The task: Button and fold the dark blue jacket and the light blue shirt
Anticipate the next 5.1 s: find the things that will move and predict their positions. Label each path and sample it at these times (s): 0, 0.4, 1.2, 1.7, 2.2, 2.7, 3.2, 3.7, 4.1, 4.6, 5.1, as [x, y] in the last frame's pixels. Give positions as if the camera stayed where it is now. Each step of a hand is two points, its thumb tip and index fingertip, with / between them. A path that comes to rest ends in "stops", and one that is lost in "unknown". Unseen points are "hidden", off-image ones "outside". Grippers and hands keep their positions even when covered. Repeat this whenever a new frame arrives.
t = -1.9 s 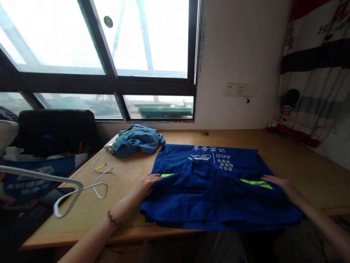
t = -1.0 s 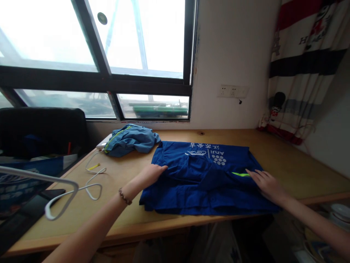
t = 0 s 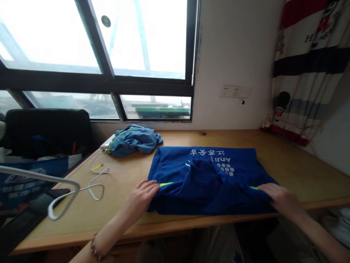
left hand: [152, 192]/[161, 186] [154, 208]/[166, 195] [186, 181]/[184, 181] [183, 178]/[180, 181] [183, 174]/[183, 170] [189, 173]/[188, 168] [232, 204]/[233, 207] [220, 191]/[225, 189] [199, 174]/[198, 174] [197, 174]/[198, 166] [196, 204]/[194, 182]
right hand: [277, 195]/[259, 186] [260, 215]/[246, 195] [238, 197]/[233, 196] [243, 192]/[237, 190] [246, 179]/[244, 181] [229, 188]/[224, 177] [243, 191]/[234, 188] [244, 182]/[236, 175] [223, 181]/[223, 173] [227, 175]/[227, 170] [226, 201]/[223, 178]

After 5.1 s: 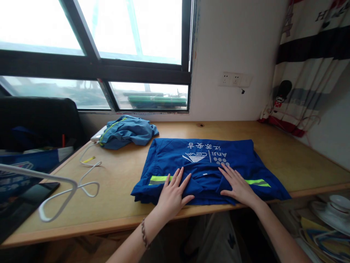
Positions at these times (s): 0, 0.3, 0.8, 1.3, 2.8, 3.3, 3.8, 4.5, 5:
dark blue jacket: [206, 170] [207, 171] [212, 166] [215, 173] [270, 160] [243, 142] stops
light blue shirt: [128, 132] [128, 132] [128, 132] [128, 132] [128, 132] [128, 132] [128, 132] [127, 132] [170, 151]
left hand: [191, 195]/[190, 174] [165, 196]/[163, 178] [161, 171]/[164, 162] [171, 156]/[172, 147] [176, 162]/[178, 155] [177, 161]/[179, 155] [176, 162]/[178, 156] [142, 145]/[139, 140] [189, 163]/[189, 168]
right hand: [222, 191]/[220, 169] [243, 186]/[241, 171] [255, 186]/[254, 175] [228, 202]/[227, 196] [252, 157]/[254, 151] unknown

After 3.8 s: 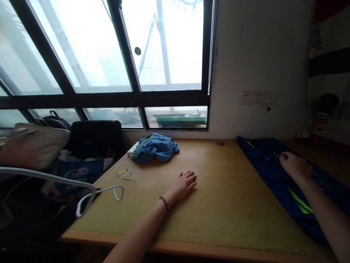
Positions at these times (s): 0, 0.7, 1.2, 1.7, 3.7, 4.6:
light blue shirt: [155, 148] [154, 148] [190, 171] [204, 172] [201, 169] [190, 189]
left hand: [196, 184]/[198, 177] [165, 162]/[163, 157] [209, 188]/[209, 192] [196, 174]/[193, 164] [178, 162]/[177, 153] [138, 246]/[156, 236]
right hand: [272, 155]/[271, 154] [211, 172]/[209, 174] unknown

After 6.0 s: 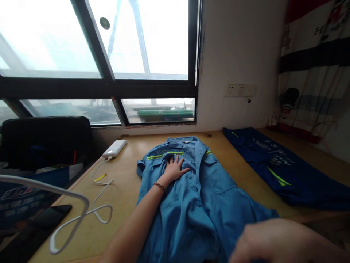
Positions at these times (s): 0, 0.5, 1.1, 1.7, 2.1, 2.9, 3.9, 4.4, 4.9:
right hand: [242, 257]/[227, 246] [206, 157]/[209, 152] [186, 165]/[184, 161] [216, 154]/[215, 155] [216, 142]/[216, 141] [187, 164]/[194, 156] [193, 164]/[193, 163] [197, 152]/[197, 152] [193, 163]/[196, 163]

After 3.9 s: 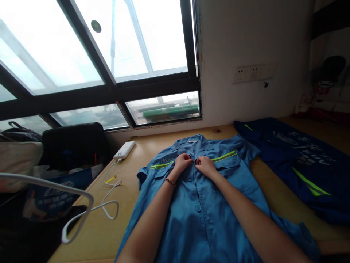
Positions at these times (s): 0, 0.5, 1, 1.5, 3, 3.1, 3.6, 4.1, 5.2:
left hand: [194, 159]/[190, 160] [190, 158]/[188, 159] [190, 157]/[187, 159] [189, 157]/[187, 158] [189, 158]/[187, 158] [189, 158]/[187, 156] [187, 156]/[184, 154] [187, 156]/[183, 153] [190, 161]/[189, 155]
right hand: [197, 165]/[197, 164] [199, 153]/[200, 153] [196, 166]/[199, 165] [198, 154]/[194, 153] [191, 162]/[189, 160] [191, 162]/[189, 159] [191, 161]/[187, 154] [191, 161]/[189, 156] [192, 162]/[189, 156]

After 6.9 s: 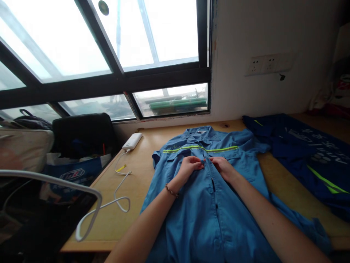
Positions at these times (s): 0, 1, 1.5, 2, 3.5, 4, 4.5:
light blue shirt: [211, 190] [211, 190] [211, 190] [210, 189] [209, 180] [210, 181] [211, 183]
left hand: [204, 163]/[202, 162] [204, 163]/[203, 163] [203, 162]/[199, 160] [202, 161]/[199, 159] [204, 147]/[202, 143] [211, 166]/[211, 165] [209, 160]/[206, 162]
right hand: [210, 163]/[204, 160] [206, 163]/[203, 163] [205, 163]/[204, 161] [204, 162]/[203, 158] [215, 165]/[213, 163] [219, 160]/[214, 159] unknown

